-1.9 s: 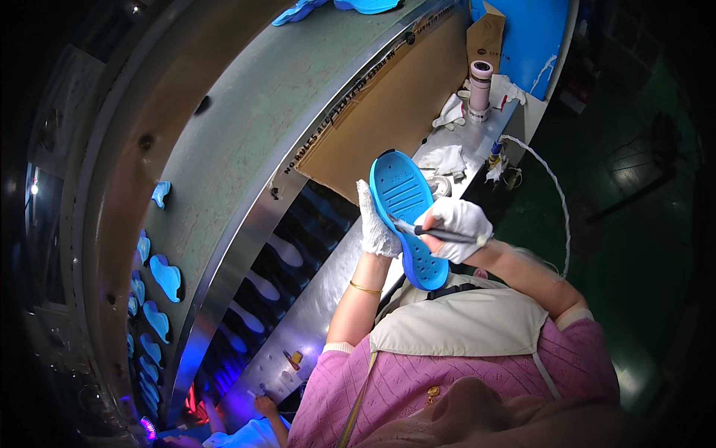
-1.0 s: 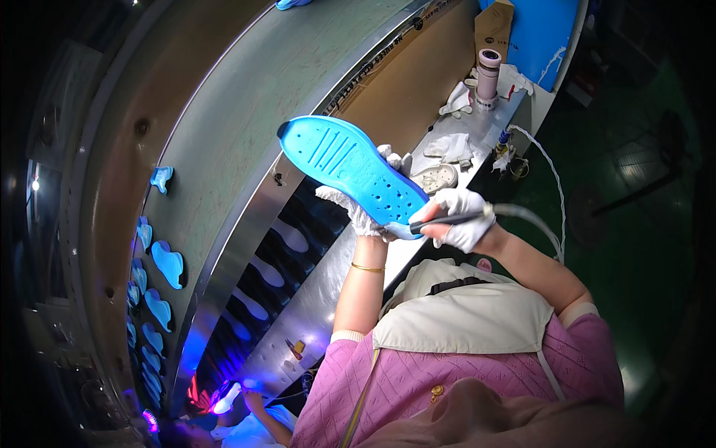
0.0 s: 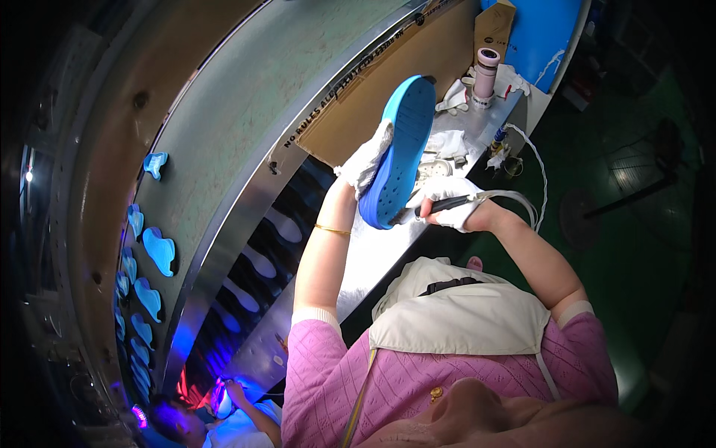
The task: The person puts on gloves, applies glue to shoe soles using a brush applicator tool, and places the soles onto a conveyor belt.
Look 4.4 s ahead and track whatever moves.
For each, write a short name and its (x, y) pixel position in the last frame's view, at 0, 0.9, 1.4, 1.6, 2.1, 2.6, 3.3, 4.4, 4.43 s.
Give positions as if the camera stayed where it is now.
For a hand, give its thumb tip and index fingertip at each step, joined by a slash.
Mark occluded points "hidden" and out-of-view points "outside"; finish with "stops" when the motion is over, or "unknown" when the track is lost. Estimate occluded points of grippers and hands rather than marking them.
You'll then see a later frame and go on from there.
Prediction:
black-handled glue brush with hose: (441, 206) (457, 172) (451, 184) (442, 177) (437, 203) (454, 173) (442, 211) (450, 210) (451, 203)
blue shoe sole: (401, 151) (361, 163) (427, 195) (423, 189) (392, 178) (397, 156) (373, 133) (430, 161) (431, 160)
left hand: (388, 125)/(407, 140) (324, 141)/(369, 129) (390, 171)/(420, 170) (384, 166)/(416, 161) (349, 163)/(390, 147) (350, 175)/(400, 147) (341, 161)/(384, 129) (390, 137)/(413, 149) (393, 138)/(415, 149)
right hand: (431, 222)/(430, 218) (448, 181)/(451, 172) (436, 181)/(442, 174) (433, 183)/(434, 172) (424, 213)/(423, 204) (438, 184)/(439, 175) (431, 216)/(430, 210) (442, 228)/(439, 220) (441, 224)/(439, 216)

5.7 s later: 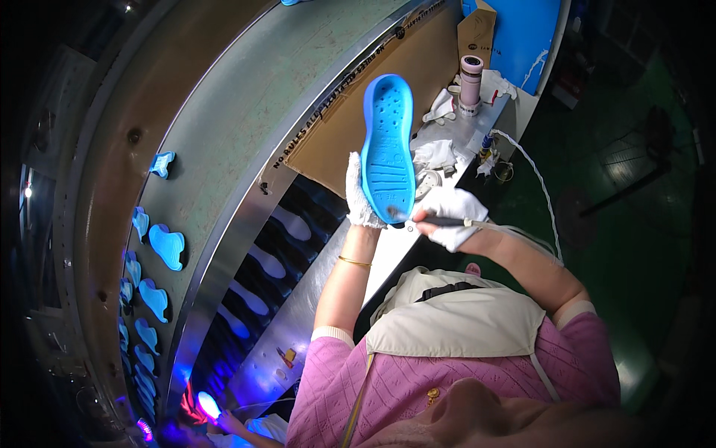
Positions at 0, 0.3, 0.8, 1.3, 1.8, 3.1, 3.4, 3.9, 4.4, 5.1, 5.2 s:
black-handled glue brush with hose: (434, 221) (440, 174) (450, 111) (437, 138) (459, 67) (439, 147) (451, 151) (447, 174) (427, 173) (426, 244) (449, 227)
blue shoe sole: (388, 149) (398, 157) (402, 170) (388, 159) (401, 104) outside stops
blue shoe sole: (167, 245) (167, 245) (167, 245) (167, 245) (167, 245) (157, 241) (164, 264) (392, 247) (409, 219) (388, 228) (394, 225)
left hand: (352, 155)/(392, 146) (361, 166)/(394, 154) (364, 172)/(413, 163) (359, 167)/(392, 159) (372, 113)/(412, 111) (179, 261)/(169, 260) (127, 296)/(140, 277) (323, 199)/(407, 178) (348, 183)/(387, 164) (326, 197)/(375, 169) (338, 208)/(393, 187)
right hand: (422, 228)/(420, 220) (417, 186)/(416, 181) (433, 117)/(432, 116) (426, 149)/(423, 140) (450, 76)/(449, 71) (432, 153)/(430, 141) (444, 159)/(443, 145) (432, 183)/(435, 171) (407, 177)/(412, 168) (416, 248)/(417, 238) (430, 236)/(433, 227)

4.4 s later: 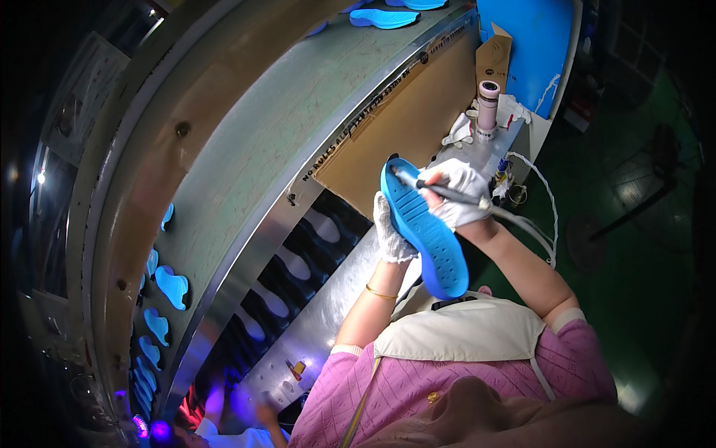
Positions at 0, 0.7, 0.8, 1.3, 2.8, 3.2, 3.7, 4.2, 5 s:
black-handled glue brush with hose: (441, 190) (438, 253) (459, 239) (440, 252) (448, 217) (465, 198) (461, 189) (452, 230) (466, 202)
blue shoe sole: (424, 230) (405, 238) (410, 235) (385, 205) (407, 191) (362, 159) (433, 225) (420, 217) (417, 196)
left hand: (372, 196)/(406, 181) (351, 208)/(396, 185) (361, 218)/(411, 202) (349, 212)/(398, 184) (402, 160)/(412, 174) (347, 166)/(378, 155) (399, 206)/(424, 199) (379, 199)/(410, 188) (372, 211)/(416, 187)
right hand: (423, 193)/(428, 185) (428, 256)/(430, 247) (442, 246)/(444, 238) (430, 254)/(430, 244) (440, 232)/(438, 227) (454, 211)/(457, 205) (444, 196)/(450, 191) (441, 235)/(441, 225) (454, 209)/(454, 203)

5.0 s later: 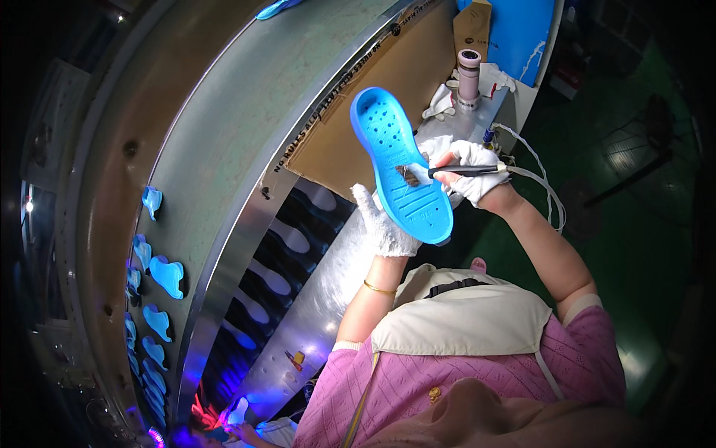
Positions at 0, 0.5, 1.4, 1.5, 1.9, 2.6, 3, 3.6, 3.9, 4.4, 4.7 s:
black-handled glue brush with hose: (451, 171) (434, 226) (437, 209) (434, 217) (440, 200) (466, 189) (461, 184) (476, 114) (461, 194) (460, 169) (458, 140)
blue shoe sole: (399, 167) (375, 141) (402, 142) (407, 146) (427, 171) (428, 179) (412, 160) (428, 183) (406, 176) stops
left hand: (354, 185)/(398, 158) (342, 175)/(381, 143) (356, 147)/(399, 141) (363, 143)/(405, 143) (399, 151)/(417, 160) (400, 154)/(423, 164) (377, 169)/(409, 159) (398, 183)/(443, 172) (376, 188)/(410, 178) (377, 187)/(411, 173) (373, 188)/(414, 172)
right hand: (438, 179)/(438, 173) (424, 225)/(423, 218) (427, 220)/(430, 213) (425, 225)/(428, 219) (436, 220)/(433, 211) (460, 204)/(457, 196) (444, 195)/(445, 189) (454, 126)/(454, 117) (453, 198)/(453, 188) (448, 184)/(444, 179) (455, 154)/(449, 145)

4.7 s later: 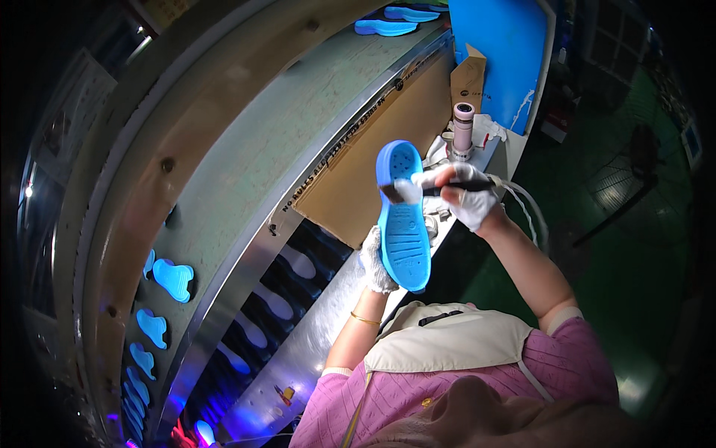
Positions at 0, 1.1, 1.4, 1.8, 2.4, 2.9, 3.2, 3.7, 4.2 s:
black-handled glue brush with hose: (442, 187) (471, 195) (437, 214) (422, 225) (422, 225) (366, 277) (360, 298) (359, 291) (418, 231)
blue shoe sole: (403, 217) (355, 55) stops
blue shoe sole: (173, 279) (173, 279) (165, 271) (186, 264) (340, 319) (323, 347) (332, 352) (330, 327) (407, 274)
left hand: (369, 227)/(405, 215) (340, 121)/(328, 105) (199, 266)/(184, 253) (175, 296)/(166, 293) (296, 280)/(319, 264) (301, 352)/(314, 318) (314, 364)/(325, 336) (307, 337)/(325, 305) (357, 279)/(380, 242)
right hand: (439, 199)/(434, 192) (476, 198)/(474, 187) (430, 223)/(425, 215) (417, 235)/(415, 226) (418, 231)/(415, 216) (367, 284)/(365, 272) (363, 303)/(359, 293) (359, 299)/(356, 288) (404, 240)/(406, 227)

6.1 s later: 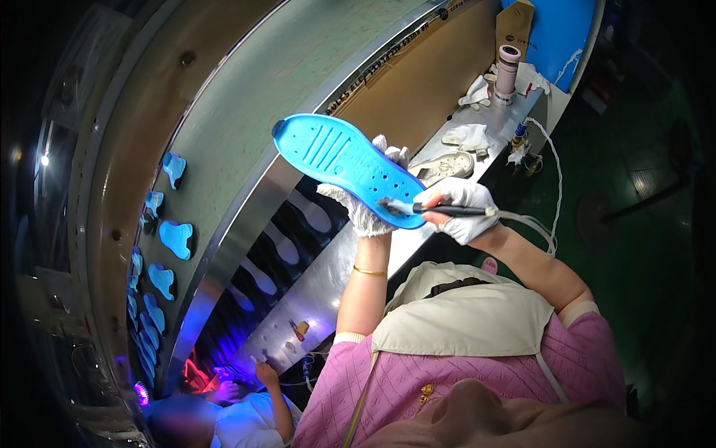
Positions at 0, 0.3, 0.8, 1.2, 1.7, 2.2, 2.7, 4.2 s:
black-handled glue brush with hose: (439, 209) (443, 204) (446, 211) (444, 209) (446, 185) (452, 174) (443, 190) (435, 239)
blue shoe sole: (350, 168) (347, 156) (399, 147) (400, 161) (398, 167) (384, 188) (419, 195) (373, 154)
left hand: (319, 193)/(373, 142) (306, 197)/(373, 128) (364, 147)/(409, 139) (391, 139)/(412, 148) (385, 141)/(403, 149) (352, 178)/(389, 168) (381, 175)/(412, 163) (338, 190)/(380, 146)
right hand: (426, 219)/(426, 208) (438, 210)/(437, 201) (438, 223)/(435, 218) (438, 223)/(436, 220) (444, 203)/(444, 202) (440, 182)/(442, 174) (432, 193)/(433, 181) (425, 243)/(425, 236)

